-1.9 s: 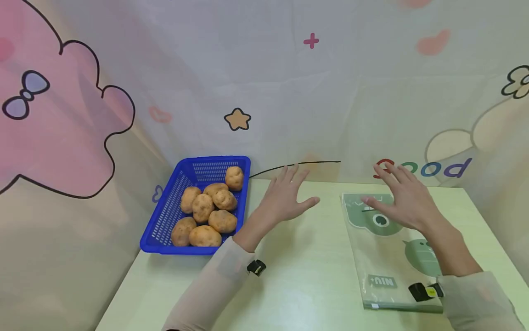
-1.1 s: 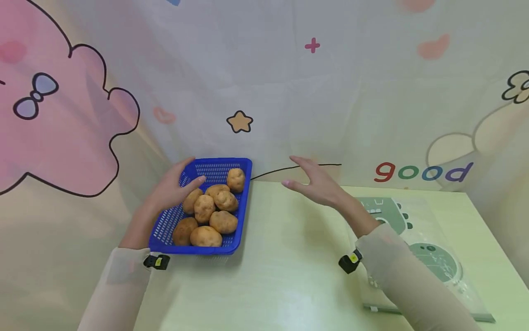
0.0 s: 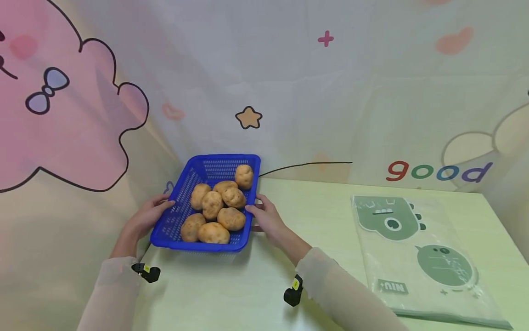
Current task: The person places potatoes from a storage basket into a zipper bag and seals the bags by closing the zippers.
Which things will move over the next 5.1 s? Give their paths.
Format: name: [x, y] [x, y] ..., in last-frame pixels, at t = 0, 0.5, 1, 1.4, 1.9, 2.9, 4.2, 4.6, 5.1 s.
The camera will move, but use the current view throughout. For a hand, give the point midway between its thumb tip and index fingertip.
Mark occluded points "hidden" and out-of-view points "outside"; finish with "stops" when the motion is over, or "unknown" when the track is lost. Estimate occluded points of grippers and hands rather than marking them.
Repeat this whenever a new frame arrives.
blue plastic basket: [209, 203] [236, 201] [278, 214] [285, 219] stops
clear zipper bag with green print: [422, 254] [422, 254] [422, 254] [422, 254] [422, 254] [422, 254] [413, 264] [400, 267] [379, 241]
small knobbly potato: [234, 198] [260, 195] [299, 206] [305, 212] stops
oval potato: [231, 219] [258, 217] [299, 231] [304, 236] stops
round dimpled potato: [244, 177] [269, 172] [307, 182] [313, 188] stops
large oval potato: [214, 234] [241, 234] [281, 249] [287, 253] stops
lumpy potato: [212, 205] [236, 202] [275, 213] [281, 218] stops
slender potato: [224, 188] [248, 184] [286, 194] [292, 198] stops
dark brown potato: [193, 227] [217, 226] [255, 238] [261, 241] stops
left hand: [183, 195] [206, 193] [240, 202] [247, 204] [248, 204] [248, 204] [249, 191] stops
right hand: [253, 198] [282, 196] [324, 208] [329, 214] [328, 215] [375, 252] [419, 286] [356, 229] [329, 197]

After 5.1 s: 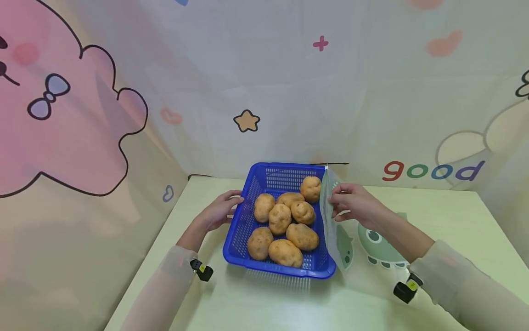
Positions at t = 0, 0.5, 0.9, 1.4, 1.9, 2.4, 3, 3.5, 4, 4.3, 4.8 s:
small knobbly potato: [303, 212] [303, 212] [303, 212] [303, 212] [303, 212] [303, 212] [303, 212] [303, 212] [303, 212] [304, 213] [302, 189]
left hand: [247, 193] [293, 176] [320, 194] [313, 198] [308, 203] [309, 203] [309, 202] [310, 197] [308, 199] [308, 203] [304, 184]
right hand: [327, 197] [329, 198] [327, 199] [353, 194] [380, 189] [375, 187] [370, 197] stops

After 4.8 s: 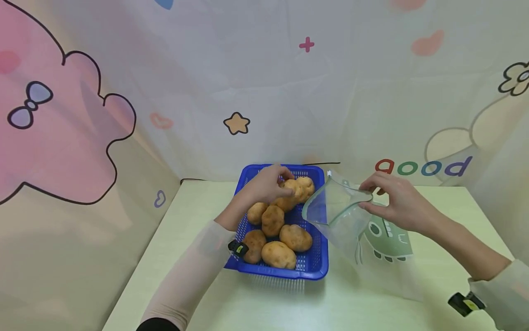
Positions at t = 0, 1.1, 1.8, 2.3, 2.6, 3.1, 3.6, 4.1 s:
small knobbly potato: [292, 190] [326, 205] [354, 225] stops
oval potato: [296, 238] [296, 238] [296, 238] [297, 239] [298, 235] [286, 198] [324, 203] [338, 224]
left hand: [295, 185] [325, 199] [298, 218] [300, 230] [300, 227] [290, 196] [324, 201] [315, 183]

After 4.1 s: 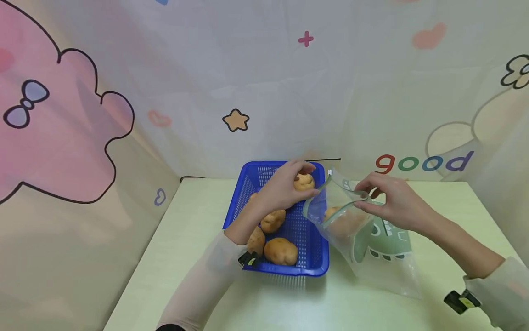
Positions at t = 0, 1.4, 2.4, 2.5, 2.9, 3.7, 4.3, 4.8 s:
oval potato: [339, 221] [344, 228] [345, 228] [345, 228] [346, 228] [345, 229] [345, 229] hidden
round dimpled potato: [304, 185] [303, 171] [333, 201] [337, 200] [337, 200] [338, 202] [338, 201] [345, 197]
large oval potato: [280, 251] [280, 251] [280, 251] [280, 251] [280, 251] [282, 252] [285, 226] [326, 200]
left hand: [316, 180] [303, 164] [327, 189] [324, 190] [303, 204] [288, 242] [289, 217] [324, 196]

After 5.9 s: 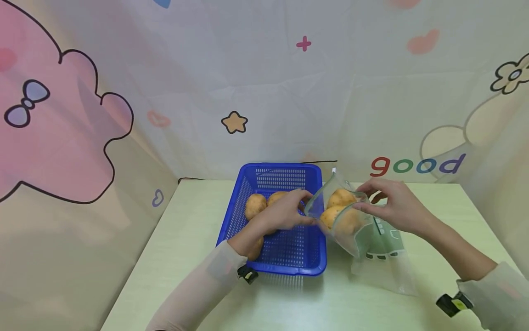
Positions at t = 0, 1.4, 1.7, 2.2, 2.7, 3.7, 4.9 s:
clear zipper bag with green print: [364, 233] [373, 205] [361, 217] stops
lumpy potato: [270, 220] [270, 220] [270, 220] [270, 220] [273, 217] [303, 184] [345, 220]
left hand: [316, 207] [328, 190] [311, 198] [281, 199] [278, 209] [305, 181] [281, 164]
right hand: [353, 199] [363, 160] [344, 173] [342, 174] [345, 177] stops

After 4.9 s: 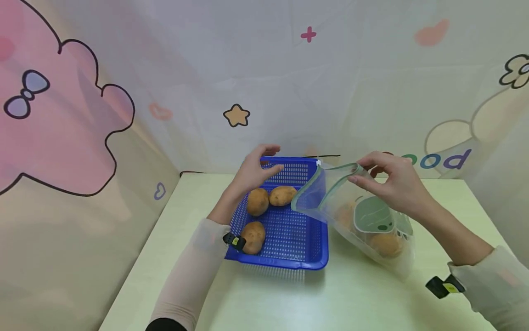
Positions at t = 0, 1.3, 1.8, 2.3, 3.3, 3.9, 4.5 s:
slender potato: [283, 196] [289, 158] [318, 178] [323, 182] [332, 201] stops
left hand: [284, 159] [294, 157] [320, 177] [325, 181] [272, 200] [269, 217] [267, 225]

